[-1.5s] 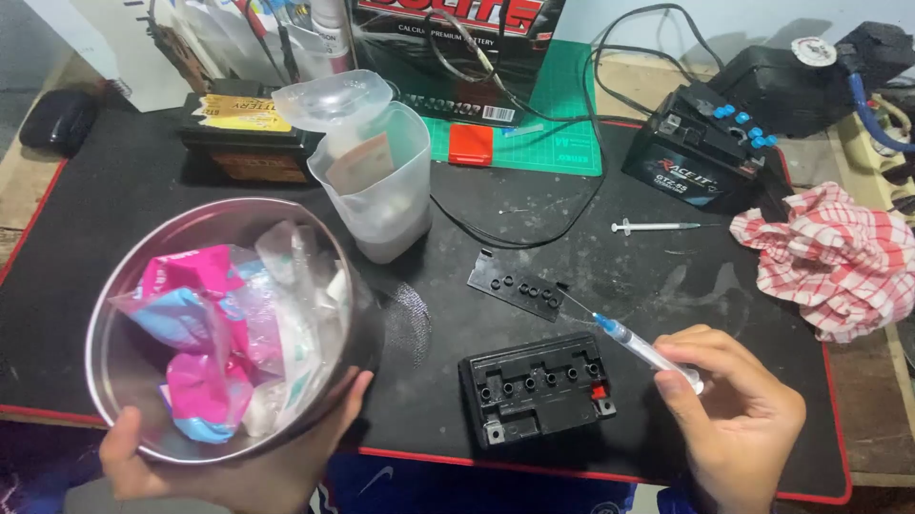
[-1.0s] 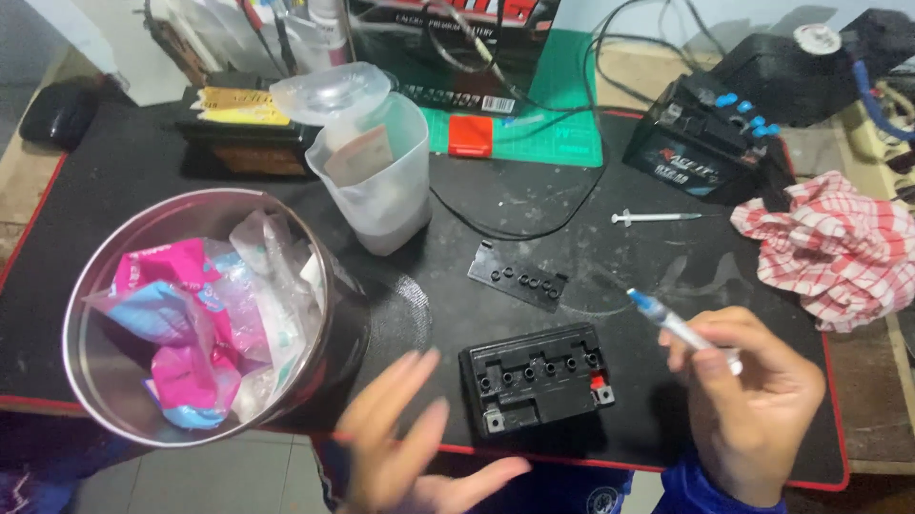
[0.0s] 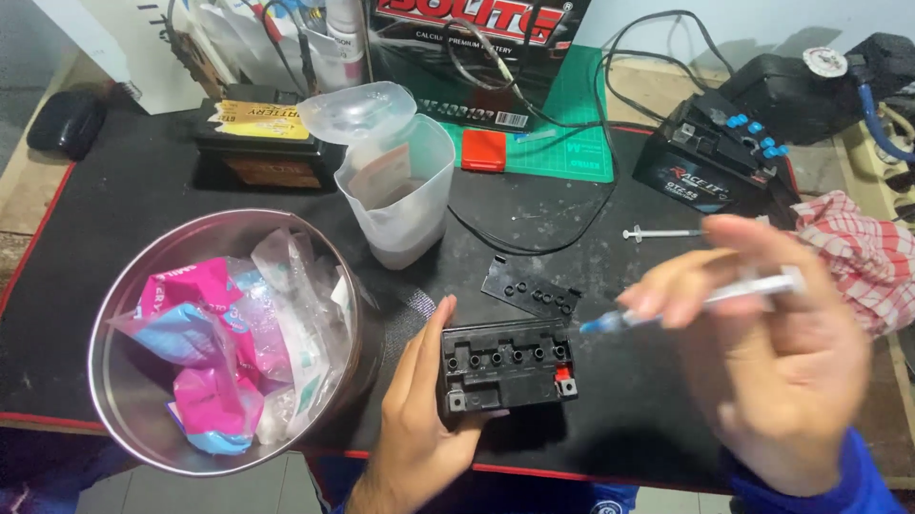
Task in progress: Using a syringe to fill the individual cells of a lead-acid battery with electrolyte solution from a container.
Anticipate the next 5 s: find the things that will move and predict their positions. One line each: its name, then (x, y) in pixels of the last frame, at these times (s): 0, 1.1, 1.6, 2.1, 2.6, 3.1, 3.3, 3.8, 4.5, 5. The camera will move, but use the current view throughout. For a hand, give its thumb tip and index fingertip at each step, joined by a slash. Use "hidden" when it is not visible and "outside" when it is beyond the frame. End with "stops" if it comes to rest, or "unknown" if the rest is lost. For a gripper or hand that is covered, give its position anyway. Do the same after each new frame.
syringe with blue needle hub: (693, 301) (503, 344) (462, 344) (450, 363) (450, 375) (451, 378) (453, 376) stops
small black battery with open cells: (506, 368) (454, 371) (467, 378) (481, 386) (496, 394) stops
left hand: (503, 394)/(438, 305) (486, 389)/(436, 312) (417, 396)/(431, 340) (436, 365)/(442, 350) (440, 374)/(442, 359) (438, 377)/(446, 366) (438, 377)/(447, 358) stops
right hand: (728, 307)/(724, 224) (508, 353)/(490, 379) (466, 348)/(445, 379) (449, 367)/(401, 366) (456, 385)/(432, 363) (450, 388)/(442, 377) (455, 384)/(446, 367) (463, 381)/(434, 357) (459, 382)/(436, 356) (452, 390)/(433, 356)

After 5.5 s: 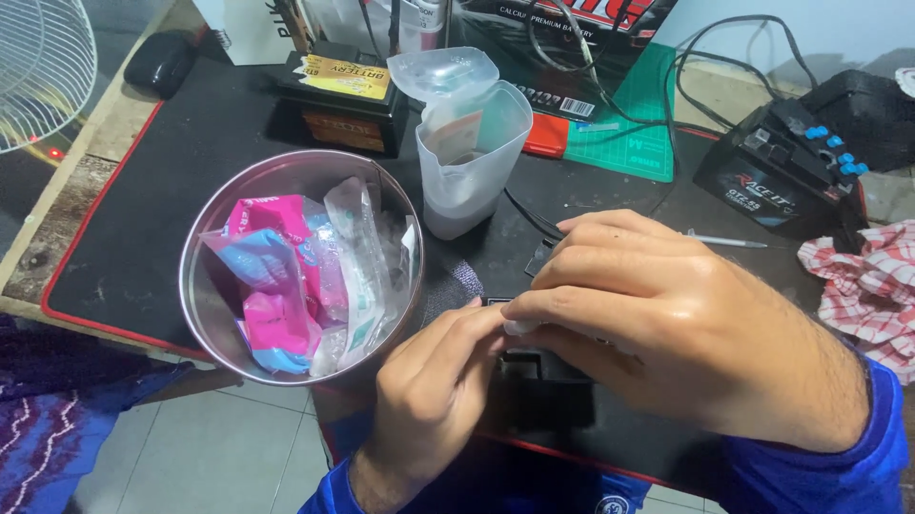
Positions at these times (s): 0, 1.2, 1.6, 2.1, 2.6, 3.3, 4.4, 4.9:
left hand: (501, 329)/(510, 310) (492, 336)/(513, 321) (494, 334)/(512, 328) (496, 371)/(521, 354) (500, 387)/(529, 346) (510, 404)/(531, 342) (515, 412)/(529, 343) (514, 412)/(524, 345)
right hand: (526, 335)/(508, 307) (511, 349)/(511, 326) (525, 324)/(534, 314) (531, 329)/(536, 342) (518, 345)/(522, 323) (546, 306)/(543, 299) (555, 333)/(564, 309) (532, 311)/(554, 320)

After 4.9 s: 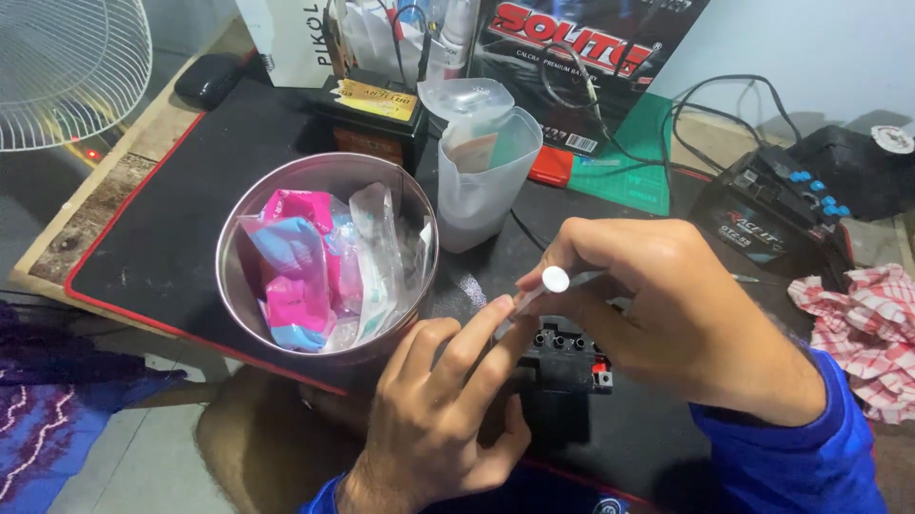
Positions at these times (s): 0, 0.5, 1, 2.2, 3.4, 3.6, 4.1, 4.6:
left hand: (512, 393)/(525, 325) (523, 391)/(527, 325) (526, 386)/(519, 324) (534, 371)/(539, 317) (544, 380)/(509, 332) stops
right hand: (534, 290)/(553, 300) (531, 289)/(555, 293) (543, 284)/(546, 290) (549, 285)/(554, 295) (527, 308)/(522, 302) (523, 307)/(522, 303) (527, 303)/(524, 296) (534, 303)/(526, 301)

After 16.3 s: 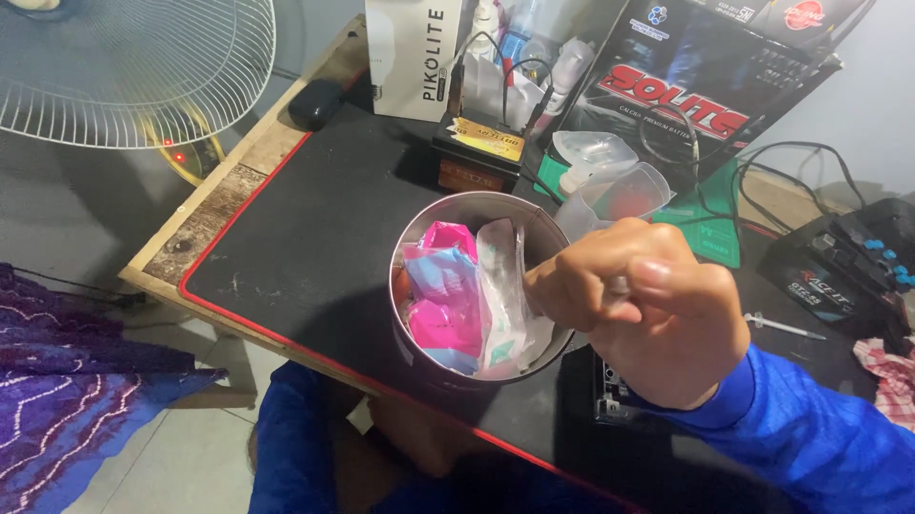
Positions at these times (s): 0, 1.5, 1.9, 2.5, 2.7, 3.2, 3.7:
syringe with blue needle hub: (608, 290) (837, 237) (894, 315) (644, 272) (614, 290) (583, 315) (607, 336)
right hand: (632, 278)/(639, 309) outside outside (697, 269)/(655, 283) (675, 298)/(627, 302) (583, 311)/(581, 296) (707, 388)/(673, 351)

